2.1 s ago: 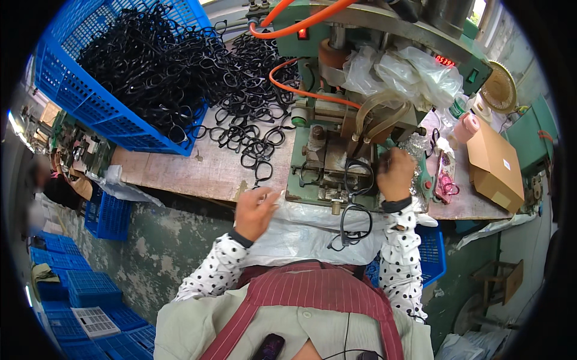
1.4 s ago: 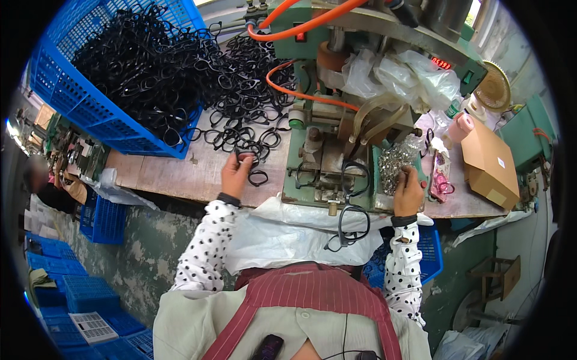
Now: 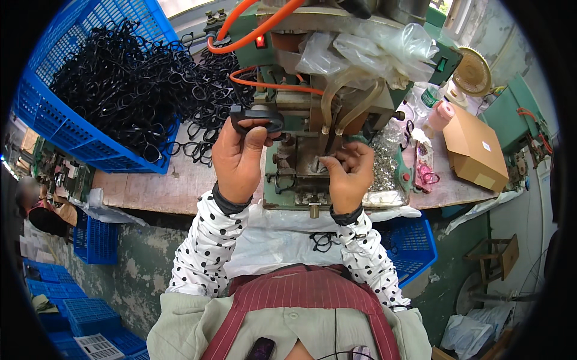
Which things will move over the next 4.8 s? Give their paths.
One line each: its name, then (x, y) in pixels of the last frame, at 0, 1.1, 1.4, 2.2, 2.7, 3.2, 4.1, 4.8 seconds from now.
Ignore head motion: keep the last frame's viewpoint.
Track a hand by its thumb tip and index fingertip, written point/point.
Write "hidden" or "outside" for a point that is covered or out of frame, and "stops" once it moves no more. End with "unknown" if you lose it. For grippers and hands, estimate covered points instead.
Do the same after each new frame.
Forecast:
black eyeglass frame: (257, 118) (330, 203) (332, 201) (334, 203) (334, 203) (334, 203) hidden hidden
black eyeglass frame: hidden hidden hidden hidden (229, 204) (219, 180) (327, 201) (330, 202)
bunch of black eyeglass frames: (216, 103) (216, 103) (216, 103) (228, 129) (217, 142) stops
left hand: (261, 128)/(265, 120) (328, 212)/(343, 201) (330, 215)/(346, 202) (247, 143)/(248, 136) (211, 156)/(220, 169) (234, 165)/(237, 169) (322, 212)/(342, 204) (330, 217)/(345, 203)
right hand: (323, 156)/(344, 144) (391, 180)/(398, 175) (386, 169)/(389, 169) (393, 172)/(395, 170) (393, 169)/(394, 166) (384, 171)/(386, 163) (335, 157)/(353, 134) (387, 168)/(388, 163)

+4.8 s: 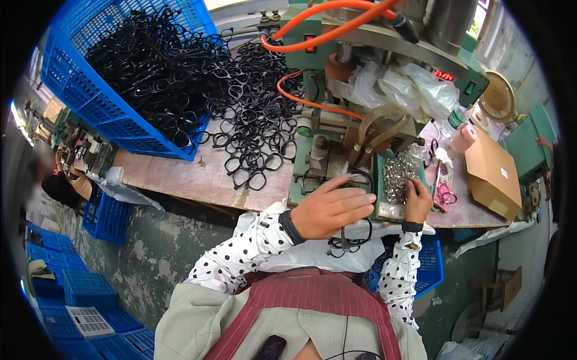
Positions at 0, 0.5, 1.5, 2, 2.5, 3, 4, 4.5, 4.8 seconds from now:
black eyeglass frame: hidden (252, 150) (349, 197) (315, 128) (358, 207) stops
black eyeglass frame: hidden hidden hidden hidden hidden hidden (251, 144) (346, 202) (347, 214)
left hand: (352, 222)/(369, 210) (265, 144)/(256, 137) (352, 218)/(367, 206) (309, 138)/(313, 124) (347, 220)/(373, 213) (350, 217)/(372, 210) (254, 141)/(254, 140) (356, 218)/(366, 199) (353, 235)/(366, 220)
right hand: (409, 183)/(410, 179) (415, 186)/(416, 182) (360, 167)/(377, 151) (355, 163)/(374, 142) (380, 164)/(394, 148) (401, 184)/(405, 184) (404, 180)/(406, 174) (361, 174)/(377, 157) (353, 164)/(377, 144)

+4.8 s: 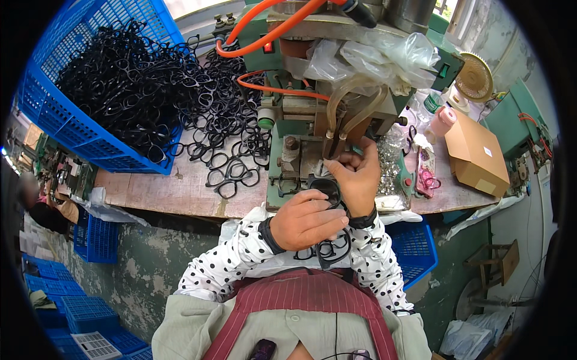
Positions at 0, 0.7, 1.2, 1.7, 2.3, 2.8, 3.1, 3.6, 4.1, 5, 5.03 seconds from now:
black eyeglass frame: hidden hidden hidden (214, 168) (272, 162) (277, 137) (278, 164) (337, 204) stops
left hand: (334, 234)/(345, 218) (337, 223)/(352, 207) (236, 177)/(227, 173) (213, 160)/(214, 164) (271, 161)/(270, 143) (275, 140)/(278, 127) (287, 165)/(287, 150) (330, 215)/(346, 204) (329, 219)/(345, 206) (243, 161)/(250, 153) (242, 158)/(249, 150)
right hand: (327, 161)/(350, 138) (384, 176)/(388, 178) (392, 175)/(394, 171) (382, 169)/(382, 164) (346, 168)/(352, 157) (329, 160)/(350, 144) (326, 162)/(348, 141) (386, 161)/(397, 150) (386, 176)/(390, 174) (388, 174)/(389, 171) (385, 173)/(386, 169)

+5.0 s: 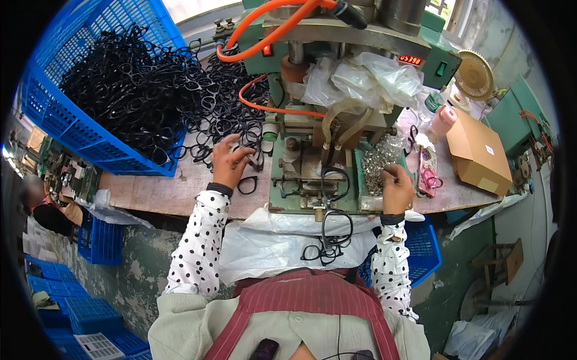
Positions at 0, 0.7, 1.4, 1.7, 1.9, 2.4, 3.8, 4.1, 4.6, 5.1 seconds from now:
black eyeglass frame: (247, 156) (288, 199) (304, 198) (335, 202) (334, 205) (338, 204) hidden hidden hidden hidden
black eyeglass frame: hidden (234, 188) (234, 188) (234, 188) (234, 188) (233, 187) (274, 135) (274, 146) (271, 124) (272, 134)
left hand: (245, 160)/(251, 152) (298, 196)/(303, 186) (304, 196)/(320, 182) (327, 211)/(346, 203) (327, 212)/(345, 203) (245, 181)/(239, 179) (281, 139)/(283, 125) (271, 144)/(274, 131) (271, 133)/(274, 123) (272, 134)/(277, 124)
right hand: (386, 173)/(387, 170) (329, 163)/(350, 139) (334, 160)/(356, 136) (389, 170)/(397, 164) (383, 177)/(389, 175) (390, 176)/(391, 173) (377, 161)/(378, 156) (342, 168)/(347, 162) (328, 161)/(346, 146) (324, 165)/(342, 149)

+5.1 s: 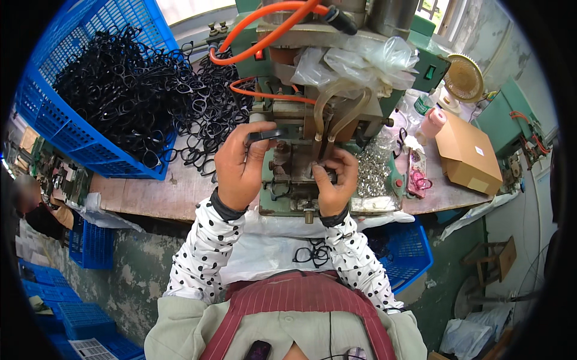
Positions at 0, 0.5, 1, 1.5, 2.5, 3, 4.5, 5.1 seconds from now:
black eyeglass frame: (265, 136) (277, 131) (270, 143) (265, 146) (266, 148) (327, 205) stops
bunch of black eyeglass frames: hidden hidden hidden hidden hidden (223, 134) (233, 159) (237, 168)
left hand: (265, 136)/(269, 126) (272, 140)/(274, 129) (271, 143)/(273, 131) (267, 142)/(272, 131) (267, 144)/(272, 131) (319, 214)/(341, 205) (230, 165)/(234, 158) (238, 161)/(255, 151)
right hand: (314, 167)/(332, 151) (313, 164)/(333, 147) (313, 165)/(330, 148) (312, 165)/(330, 149) (312, 163)/(330, 148) (372, 162)/(382, 149) (384, 173)/(385, 171) (379, 175)/(380, 171)

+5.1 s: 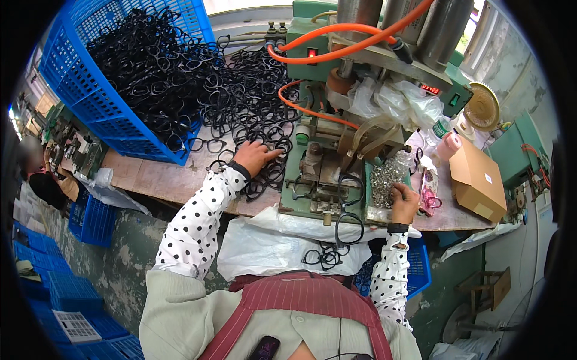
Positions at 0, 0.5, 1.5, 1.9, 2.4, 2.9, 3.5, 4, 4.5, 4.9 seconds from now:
black eyeglass frame: hidden hidden (251, 180) (307, 149) (327, 201) (347, 212) stops
black eyeglass frame: hidden hidden hidden hidden hidden hidden hidden (254, 166) (350, 204) (344, 217)
left hand: (262, 159)/(279, 151) (263, 156)/(268, 153) (256, 185)/(255, 180) (322, 136)/(309, 133) (338, 209)/(343, 190) (350, 223)/(359, 210) (288, 200)/(296, 195) (246, 161)/(250, 158) (342, 214)/(361, 200) (340, 230)/(362, 223)
right hand: (394, 190)/(395, 185) (394, 191)/(396, 188) (370, 183)/(373, 176) (346, 174)/(364, 158) (348, 168)/(368, 151) (397, 196)/(404, 192) (401, 190)/(402, 189) (392, 185)/(393, 181) (353, 180)/(366, 164) (348, 169)/(369, 150)

